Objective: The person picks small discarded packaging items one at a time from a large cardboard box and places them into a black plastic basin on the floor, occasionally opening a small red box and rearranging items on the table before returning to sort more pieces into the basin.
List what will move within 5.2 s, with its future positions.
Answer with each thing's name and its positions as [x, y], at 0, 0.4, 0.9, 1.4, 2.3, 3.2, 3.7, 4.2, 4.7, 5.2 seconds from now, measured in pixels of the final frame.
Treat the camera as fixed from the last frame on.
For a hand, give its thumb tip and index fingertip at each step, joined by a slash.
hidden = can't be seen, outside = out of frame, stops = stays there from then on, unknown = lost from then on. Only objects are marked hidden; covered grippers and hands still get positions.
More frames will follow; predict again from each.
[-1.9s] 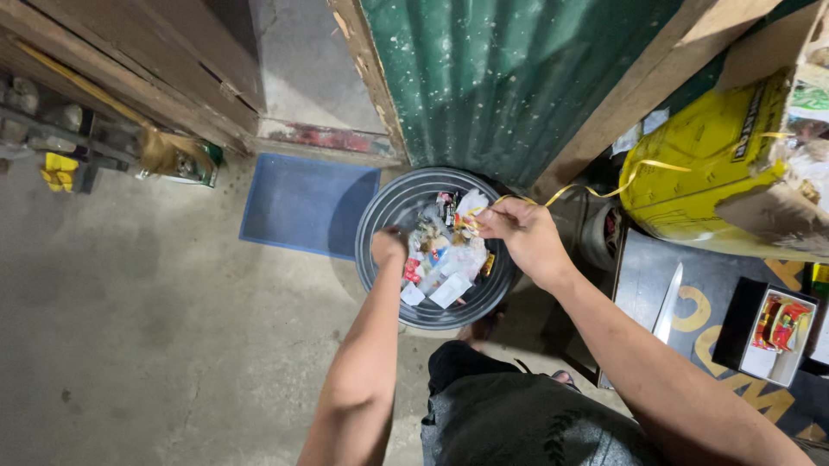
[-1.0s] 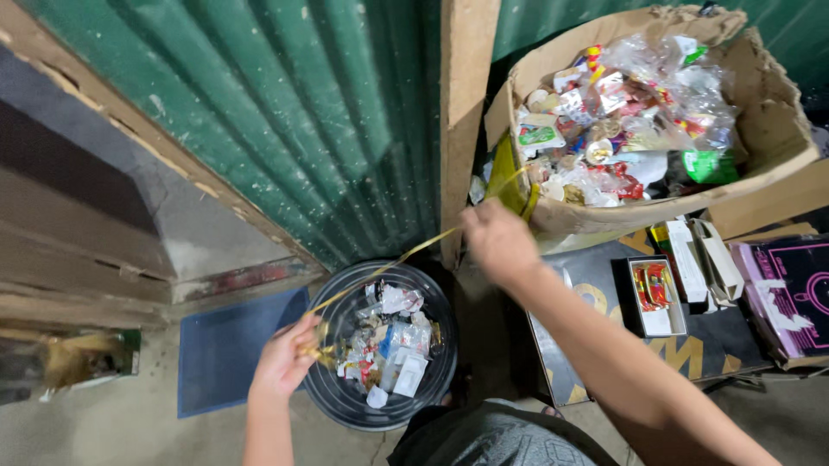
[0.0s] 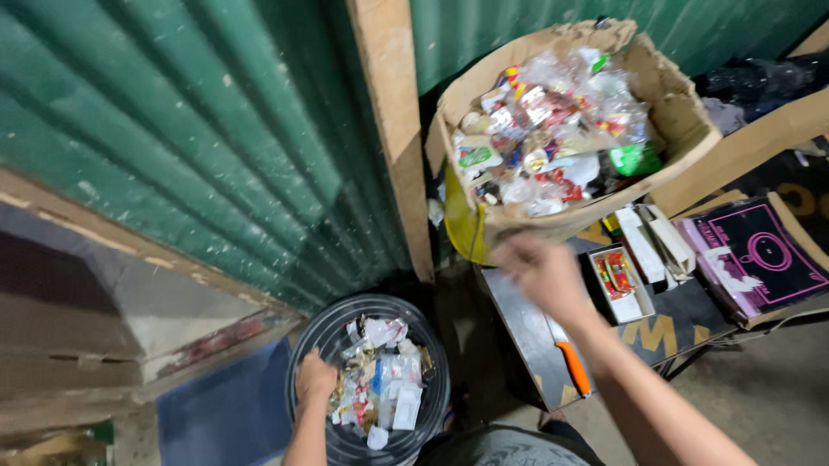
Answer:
bunch of paper scraps and wrappers: hidden [605, 113] [599, 143] [593, 130] [447, 48] [341, 344] hidden hidden hidden hidden
flattened dark grey printed carton: hidden hidden hidden hidden hidden hidden hidden hidden [584, 120] [533, 108]
large yellow cardboard box: [563, 140] [571, 145] [562, 160] [566, 164] [563, 155] stops
left hand: [331, 361]/[318, 345] [440, 207]/[431, 199] [597, 207]/[646, 138] [572, 126]/[592, 119] [470, 43]/[455, 31] [336, 347]/[314, 325] [562, 153]/[564, 140] [598, 149]/[599, 152] [573, 47]/[581, 44] [489, 41]/[484, 42]
right hand: [504, 254]/[498, 253] [704, 143]/[733, 137] [681, 200]/[688, 184] [680, 195]/[687, 182] [636, 147]/[662, 124] [521, 258]/[520, 245] [644, 264]/[641, 254] [704, 287]/[695, 280] [683, 228]/[674, 223] [609, 217]/[600, 214]

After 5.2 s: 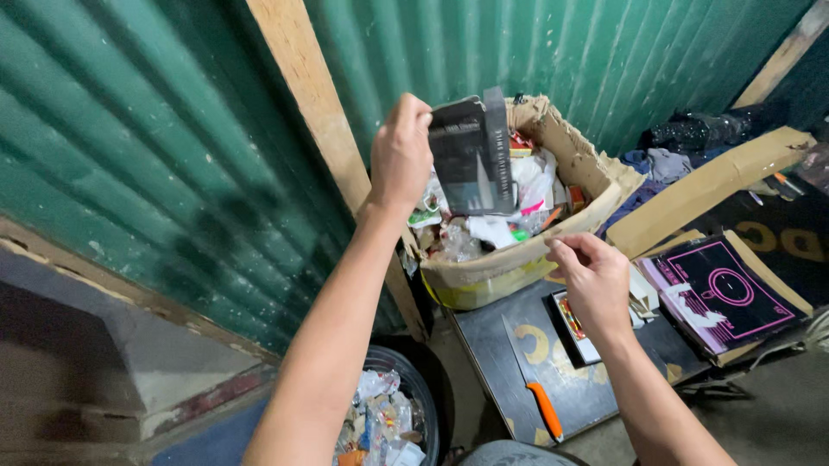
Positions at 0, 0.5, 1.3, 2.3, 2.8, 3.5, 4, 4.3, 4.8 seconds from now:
flattened dark grey printed carton: [471, 155] [463, 207] [413, 236] [313, 333] [312, 338] [313, 327] [456, 343] [529, 348] [677, 408]
left hand: [428, 106]/[425, 107] [430, 274]/[426, 267] [309, 287]/[310, 281] [326, 354]/[319, 332] [337, 368]/[299, 320] [293, 332]/[298, 322] [465, 371]/[468, 365] [552, 383]/[553, 383] [610, 303]/[590, 318]
right hand: [557, 245]/[550, 243] [495, 207]/[489, 209] [446, 278]/[457, 255] [329, 400]/[338, 296] [328, 396]/[310, 321] [362, 356]/[359, 342] [522, 377]/[517, 374] [612, 389]/[600, 381] [725, 434]/[717, 428]

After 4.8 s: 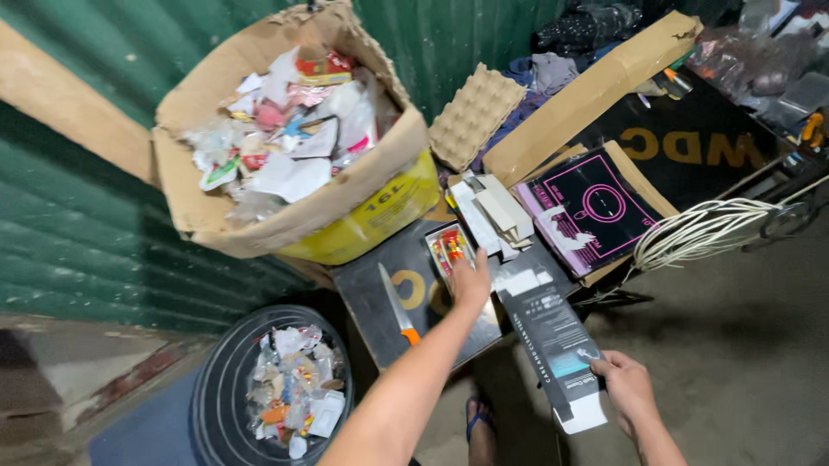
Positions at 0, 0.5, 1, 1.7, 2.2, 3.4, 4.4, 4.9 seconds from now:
flattened dark grey printed carton: [552, 343] [554, 315] [554, 304] [533, 272] [525, 255] [532, 259] [511, 308] [511, 308]
stack of flattened white cartons: [492, 214] [497, 183] [504, 187] [513, 220] [510, 215] [523, 213] [501, 255] [501, 255]
white paper sheet: [293, 176] [293, 176] [293, 176] [293, 176] [293, 176] [293, 176] [347, 209] [225, 149]
small white box with red wrappers: [451, 252] [451, 252] [451, 252] [451, 252] [451, 252] [466, 255] [397, 289] [397, 289]
left hand: [484, 250]/[471, 266] [510, 191]/[459, 210] [508, 192]/[467, 211] [509, 227]/[490, 223] [506, 227]/[481, 236] [468, 283]/[438, 277] [329, 218]/[357, 183] [215, 177]/[224, 162]
right hand: [592, 362]/[587, 356] [593, 332]/[594, 329] [589, 317]/[591, 314] [555, 257]/[557, 252] [547, 256]/[552, 233] [536, 273]/[535, 235] [372, 294]/[373, 278] [374, 233]/[377, 221]

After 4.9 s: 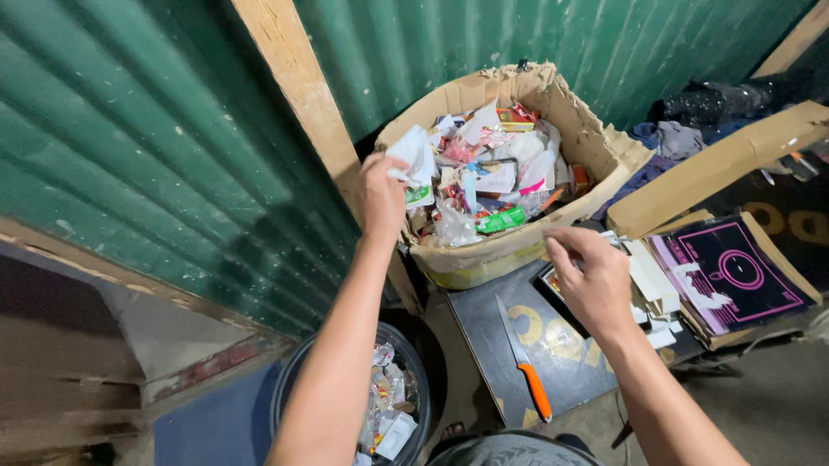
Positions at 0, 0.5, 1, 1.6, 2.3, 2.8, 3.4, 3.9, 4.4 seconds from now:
navy blue open box: hidden hidden hidden hidden [495, 218] [513, 185] [500, 187] [391, 315] [341, 379]
black box insert: hidden hidden hidden hidden hidden hidden [508, 185] [397, 310] [353, 368]
left hand: [392, 178]/[404, 166] [498, 210]/[506, 202] [477, 219]/[478, 215] [485, 225]/[482, 217] [467, 211]/[496, 195] [471, 196]/[489, 151] [372, 212]/[364, 207] [324, 354]/[300, 354] [294, 392]/[336, 368]
right hand: [550, 245]/[551, 235] [541, 238]/[545, 231] [564, 255]/[567, 250] [535, 256]/[523, 236] [538, 242]/[536, 228] [532, 209]/[531, 170] [538, 234]/[544, 209] [439, 339]/[427, 321] [374, 447]/[361, 413]

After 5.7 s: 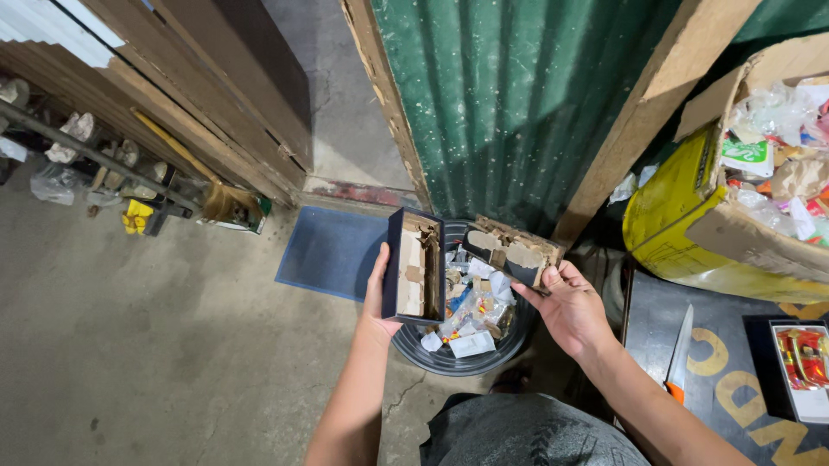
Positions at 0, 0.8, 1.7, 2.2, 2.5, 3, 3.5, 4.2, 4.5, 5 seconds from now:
navy blue open box: [416, 267] [427, 269] [443, 243] [442, 248] [481, 255] [592, 333] [600, 337] [667, 342] [656, 339] [640, 353]
black box insert: [512, 252] [483, 271] stops
small white box with red wrappers: [804, 369] [804, 369] [804, 369] [804, 369] [804, 369] [827, 346] [821, 372] outside outside [822, 404]
left hand: [384, 245]/[418, 244] [405, 249]/[427, 256] [458, 273]/[420, 221] [447, 277]/[432, 228] [519, 275]/[484, 226] [636, 332]/[628, 300] [625, 316]/[640, 324] [741, 349]/[747, 350] [721, 334]/[724, 337] [720, 349]/[714, 347]
right hand: [548, 268]/[543, 267] [488, 277]/[464, 257] [521, 235]/[553, 201] [530, 264]/[547, 234] [629, 335]/[649, 310] [752, 375]/outside [745, 377]/[828, 360] [761, 383]/[821, 346] [776, 406]/outside [781, 411]/[816, 413]

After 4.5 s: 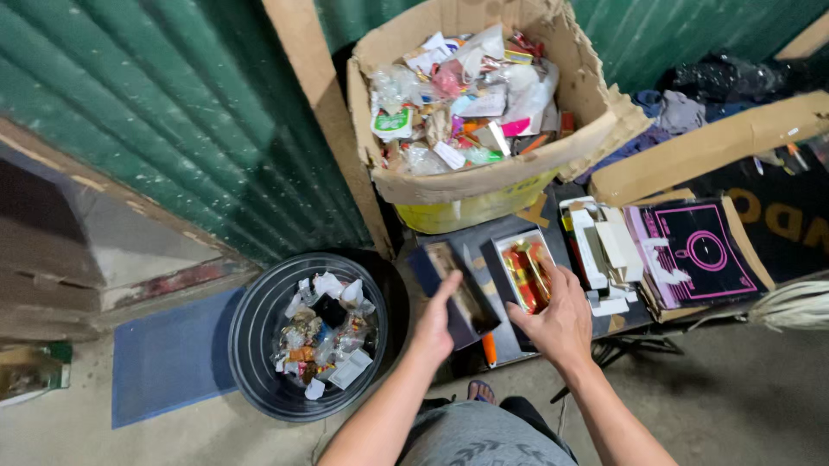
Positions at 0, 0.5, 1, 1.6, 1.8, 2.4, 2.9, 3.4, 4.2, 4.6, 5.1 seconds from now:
navy blue open box: [455, 293] [454, 310] [455, 307] [450, 314] [448, 310] [445, 313] [440, 314] [462, 299] [485, 295] [500, 283] [507, 293]
left hand: [458, 275]/[470, 273] [456, 289]/[462, 286] [458, 289]/[460, 288] [450, 293]/[455, 294] [448, 293]/[453, 295] [442, 293]/[447, 294] [439, 294]/[444, 294] [445, 286]/[471, 284] [490, 285]/[504, 279] [499, 267]/[530, 265] [509, 281]/[529, 282]
right hand: [512, 310]/[546, 261] [548, 302]/[567, 291] [553, 308]/[554, 308] [554, 304]/[557, 302] [557, 293]/[552, 291] [554, 297]/[554, 301] [548, 301]/[553, 298] [567, 300]/[577, 303] [542, 292]/[554, 287] [517, 278]/[536, 234] [521, 295]/[527, 263]

